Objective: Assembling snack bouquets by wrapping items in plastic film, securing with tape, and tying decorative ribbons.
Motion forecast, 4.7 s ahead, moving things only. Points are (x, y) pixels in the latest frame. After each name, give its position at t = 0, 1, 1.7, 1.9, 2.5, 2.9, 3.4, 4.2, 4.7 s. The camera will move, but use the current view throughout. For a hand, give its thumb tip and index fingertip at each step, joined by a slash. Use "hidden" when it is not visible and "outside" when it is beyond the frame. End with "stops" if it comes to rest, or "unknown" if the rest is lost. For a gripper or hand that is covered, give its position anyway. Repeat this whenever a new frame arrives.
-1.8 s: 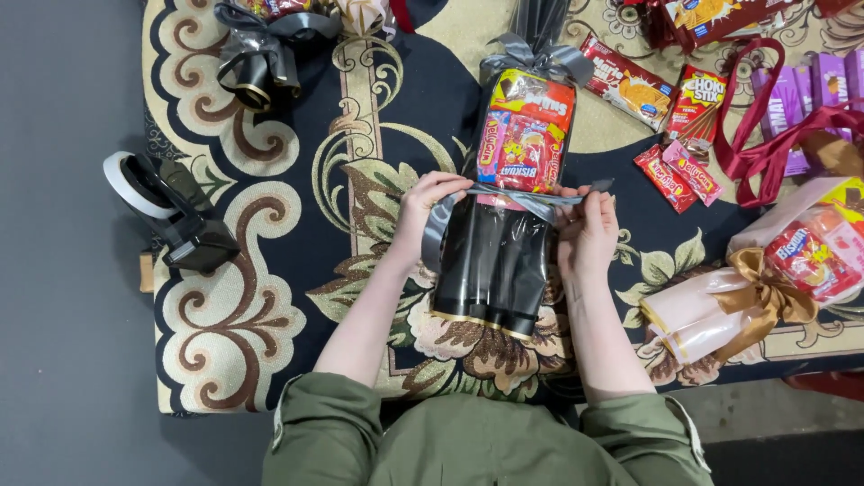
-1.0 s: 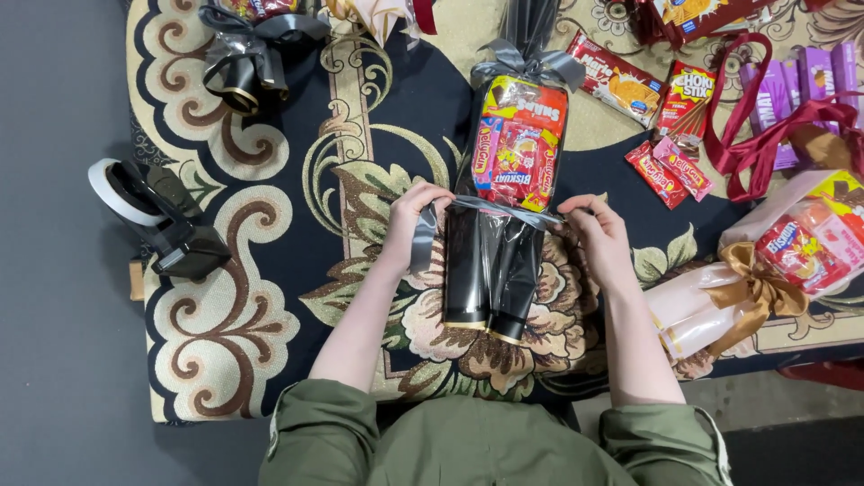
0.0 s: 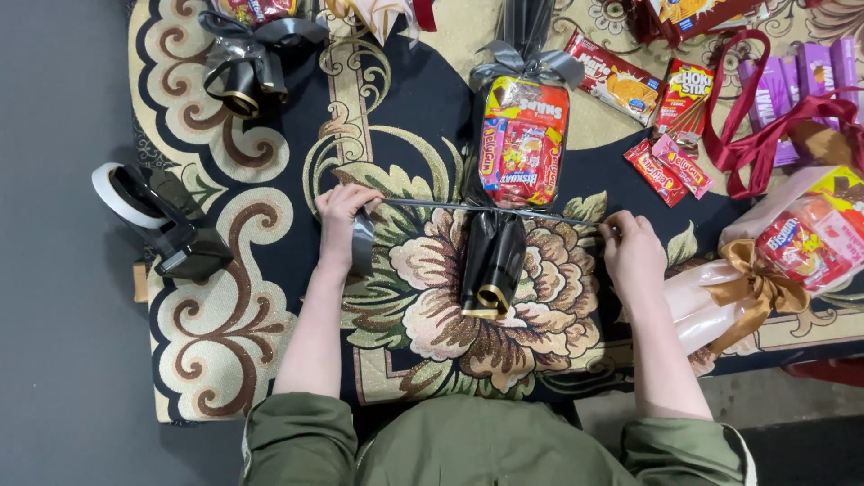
gray satin ribbon: (494, 209) (505, 229) (508, 227) (504, 228) (508, 209) (499, 213) (504, 215) (486, 223) (485, 223)
left hand: (381, 200)/(386, 202) (474, 215)/(460, 219) (450, 212)/(449, 219) (457, 212)/(452, 215) (412, 191)/(404, 203) (396, 185)/(391, 190) (475, 215)/(473, 212) (445, 210)/(439, 227) (443, 216)/(439, 229)
right hand: (600, 232)/(608, 231) (565, 225)/(558, 204) (588, 210)/(588, 214) (562, 245)/(567, 236) (637, 175)/(636, 198) (541, 224)/(559, 223) (544, 223)/(556, 224) (565, 234)/(563, 233) (566, 242)/(565, 239)

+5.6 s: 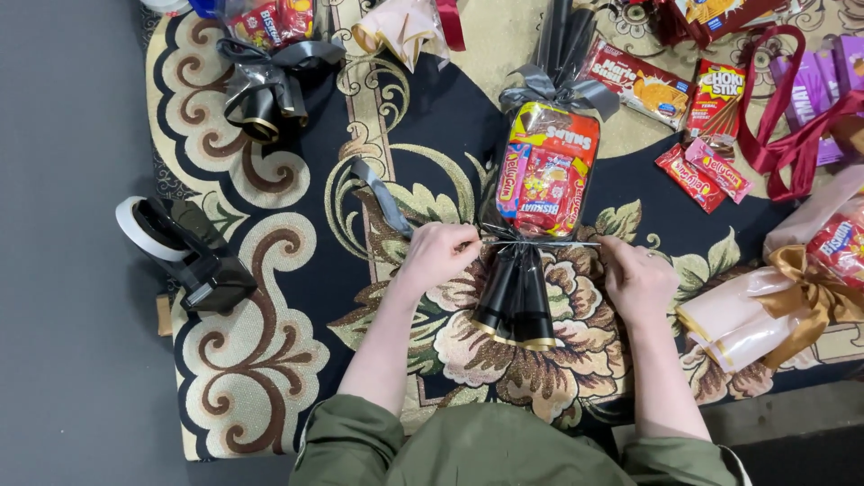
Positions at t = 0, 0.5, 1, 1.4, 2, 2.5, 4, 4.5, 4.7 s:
gray satin ribbon: (524, 243) (524, 243) (524, 245) (526, 248) (540, 252) (541, 242) (536, 256) (541, 250) (541, 247)
left hand: (475, 241)/(472, 251) (475, 245)/(479, 254) (464, 248)/(468, 246) (465, 261)/(467, 259) (527, 258)/(540, 250) (539, 248)/(548, 231) (532, 252)/(541, 251) (530, 246)/(538, 245) (527, 246)/(535, 243)
right hand: (611, 245)/(599, 240) (620, 241)/(605, 233) (619, 260)/(592, 244) (592, 253)/(598, 258) (570, 257)/(567, 254) (548, 248)/(545, 240) (539, 252)/(535, 233) (541, 254)/(545, 247) (550, 248)/(554, 246)

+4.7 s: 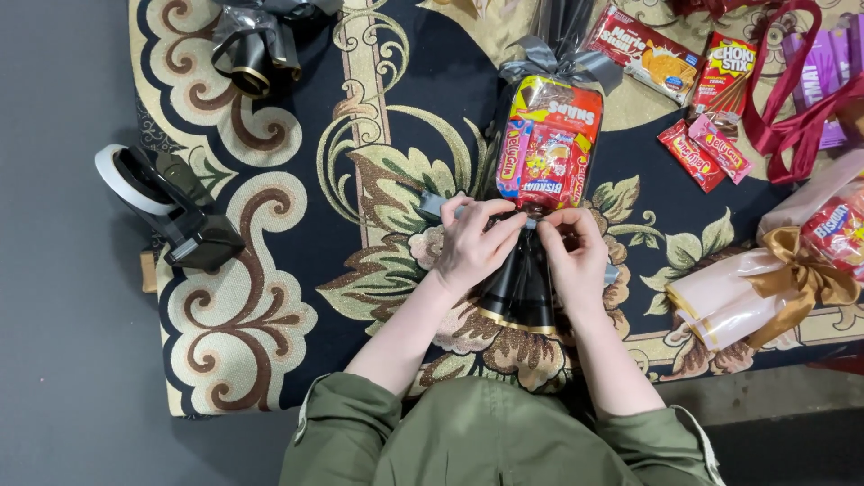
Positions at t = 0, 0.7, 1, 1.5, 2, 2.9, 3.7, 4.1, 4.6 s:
black-wrapped snack bouquet: (547, 149) (553, 157) (553, 154) (553, 154) (549, 153) (544, 150) (437, 177) (438, 180) (434, 185)
gray satin ribbon: (532, 223) (546, 230) (542, 228) (548, 227) (544, 225) (446, 255) stops
pink-wrapped snack bouquet with gold bows: (814, 243) (814, 243) (814, 243) (814, 243) (814, 243) (814, 243) (814, 243) (832, 213) (812, 202)
left hand: (518, 221)/(527, 218) (499, 220)/(500, 222) (494, 223)/(494, 209) (516, 230)/(517, 222) (496, 222)/(497, 222) (498, 169)/(489, 144) (401, 212)/(391, 185) stops
right hand: (541, 225)/(545, 223) (594, 234)/(603, 227) (583, 235)/(588, 225) (591, 228)/(592, 227) (603, 223)/(601, 224) (587, 181)/(591, 150) (661, 192)/(707, 160) (862, 231)/(836, 247) (854, 234)/(840, 228)

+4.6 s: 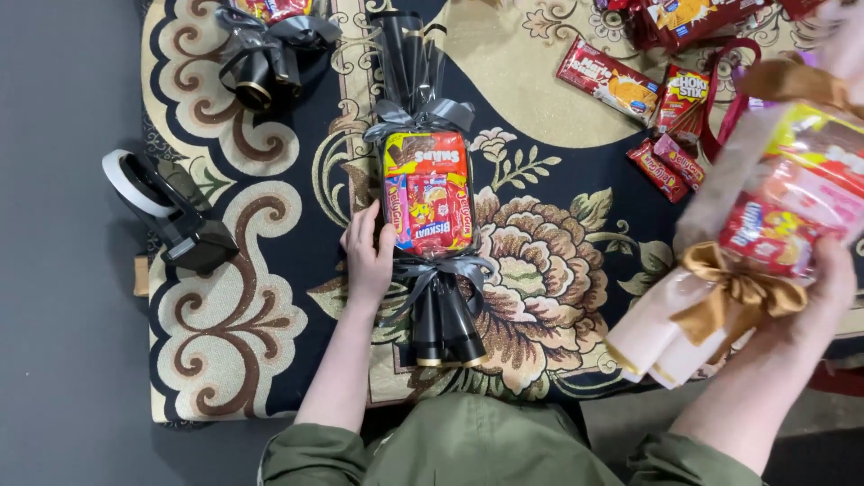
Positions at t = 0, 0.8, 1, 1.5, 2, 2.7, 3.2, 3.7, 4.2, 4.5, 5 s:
gray satin ribbon: (436, 269) (436, 269) (436, 269) (436, 269) (429, 267) (440, 267) (474, 257) (453, 261) (460, 248) stops
pink-wrapped snack bouquet with gold bows: (783, 209) (527, 176) stops
left hand: (393, 226)/(381, 200) (500, 245)/(480, 242) (512, 248)/(491, 238) (498, 242)/(491, 240) (395, 271)/(388, 262) (413, 265)/(397, 269) (461, 259)/(459, 246) (444, 288)/(460, 282) (452, 243)/(452, 240) (451, 238)/(451, 236) (451, 249)/(452, 245)
right hand: (826, 241)/(814, 236) (570, 248)/(577, 238) (576, 241)/(580, 238) (577, 238)/(580, 237) (481, 269)/(489, 262) (492, 240)/(488, 232) (492, 253)/(482, 239) (486, 248)/(476, 241) (464, 254)/(467, 236) (467, 252)/(465, 239) (466, 242)/(466, 230)

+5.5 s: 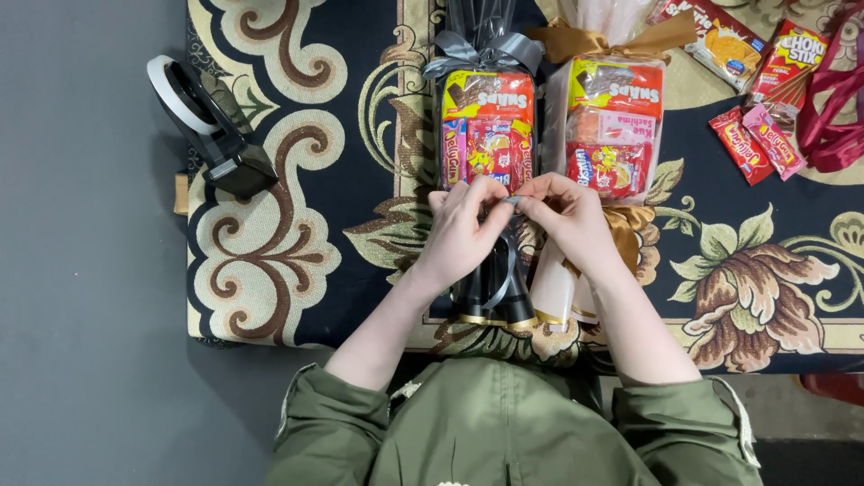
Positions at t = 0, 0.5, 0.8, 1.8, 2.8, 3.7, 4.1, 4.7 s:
black-wrapped snack bouquet: (487, 142) (488, 142) (489, 143) (488, 143) (479, 145) (465, 138) stops
gray satin ribbon: (509, 209) (509, 216) (509, 223) (484, 228) (500, 234) stops
pink-wrapped snack bouquet with gold bows: (610, 135) (610, 135) (610, 135) (610, 135) (610, 141) (590, 138) stops
left hand: (509, 206)/(507, 196) (503, 207)/(505, 206) (507, 209)/(510, 214) (468, 214)/(459, 225) (492, 110)/(466, 73) (537, 179)/(527, 180) (539, 187)/(528, 184) (546, 188)/(546, 179)
right hand: (520, 207)/(519, 198) (523, 196)/(515, 201) (536, 191)/(536, 190) (493, 204)/(491, 196) (648, 127)/(663, 115) (554, 186)/(624, 106) (555, 189)/(614, 116) (620, 179)/(652, 137)

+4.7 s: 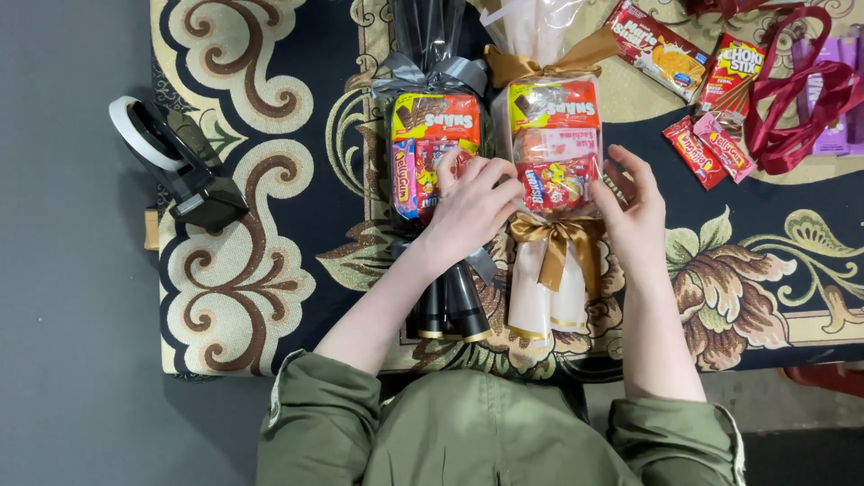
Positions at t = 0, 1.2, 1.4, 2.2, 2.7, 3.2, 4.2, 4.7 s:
left hand: (516, 201)/(514, 193) (522, 221)/(528, 214) (532, 234)/(537, 227) (548, 299)/(562, 277) (547, 318)/(548, 301) (584, 215)/(582, 203) (511, 198)/(502, 201) (503, 209)/(509, 206)
right hand: (585, 189)/(611, 147) (605, 218)/(605, 224) (585, 265)/(594, 256) (556, 320)/(558, 305) (596, 226)/(616, 204) (595, 215)/(610, 197) (572, 217)/(574, 207) (533, 230)/(544, 209)

